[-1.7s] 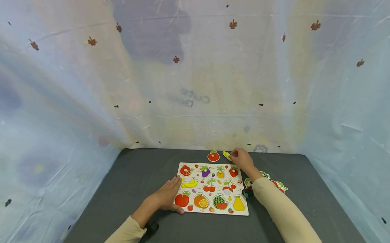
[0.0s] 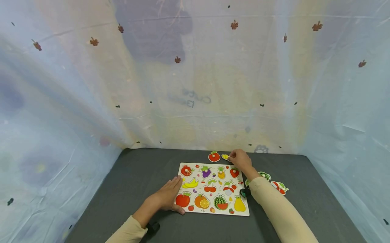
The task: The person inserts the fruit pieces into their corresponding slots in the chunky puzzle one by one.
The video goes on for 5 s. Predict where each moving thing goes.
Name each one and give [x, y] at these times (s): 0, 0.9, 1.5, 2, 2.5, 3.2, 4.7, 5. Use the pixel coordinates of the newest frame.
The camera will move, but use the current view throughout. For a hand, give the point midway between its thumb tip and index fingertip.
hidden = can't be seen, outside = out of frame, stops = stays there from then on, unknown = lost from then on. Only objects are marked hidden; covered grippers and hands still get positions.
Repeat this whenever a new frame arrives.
yellow banana puzzle piece: [228, 158] [218, 159] [211, 166] [201, 174] [195, 180] [191, 183] stops
right hand: [227, 159] [218, 161] [209, 168] [199, 175] [192, 181] [188, 184] [195, 184] [202, 180]

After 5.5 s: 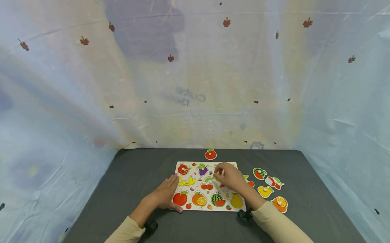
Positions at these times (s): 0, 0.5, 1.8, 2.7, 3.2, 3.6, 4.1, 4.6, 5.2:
red cherries puzzle piece: [249, 182] hidden [247, 184] [245, 180] [235, 182] [227, 184] [221, 184] [213, 184] [207, 184]
right hand: [212, 177] [228, 175] [243, 184] [241, 180] [232, 182] [225, 183] [218, 184] [211, 185] [205, 184]

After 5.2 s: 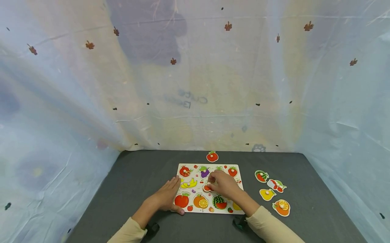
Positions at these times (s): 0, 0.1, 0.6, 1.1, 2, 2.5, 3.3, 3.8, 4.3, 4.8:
right hand: [206, 186] [206, 186] [205, 187] [205, 187] [210, 188] [219, 189] [248, 186] [266, 186] [277, 185] [277, 188]

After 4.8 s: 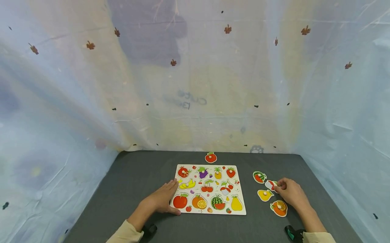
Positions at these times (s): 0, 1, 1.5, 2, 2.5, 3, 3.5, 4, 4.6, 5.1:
red and white lychee puzzle piece: [274, 186] [273, 184] [265, 181] [255, 183] [244, 183] [235, 186] [230, 187] [227, 188] stops
right hand: [275, 188] [275, 186] [266, 184] [254, 185] [244, 185] [234, 187] [229, 187] [226, 187] stops

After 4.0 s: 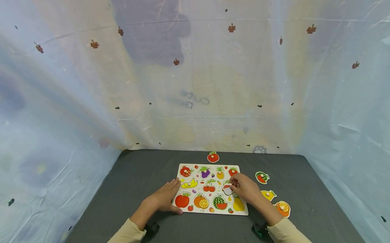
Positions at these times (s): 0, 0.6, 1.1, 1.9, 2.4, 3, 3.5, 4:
right hand: [228, 187] [226, 188] [226, 188] [226, 188] [222, 179] [217, 167] [215, 162] [212, 159]

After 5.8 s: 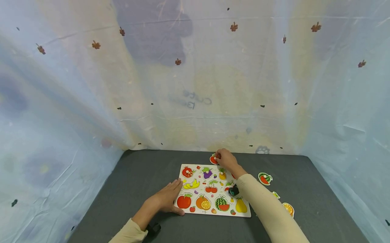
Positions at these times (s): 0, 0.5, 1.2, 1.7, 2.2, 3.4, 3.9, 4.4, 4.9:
red apple puzzle piece: [216, 159] [216, 158] [210, 164] [205, 175] [200, 183] [187, 196] [185, 199] stops
right hand: [213, 159] [214, 158] [208, 165] [204, 176] [198, 184] [185, 197] [183, 199] stops

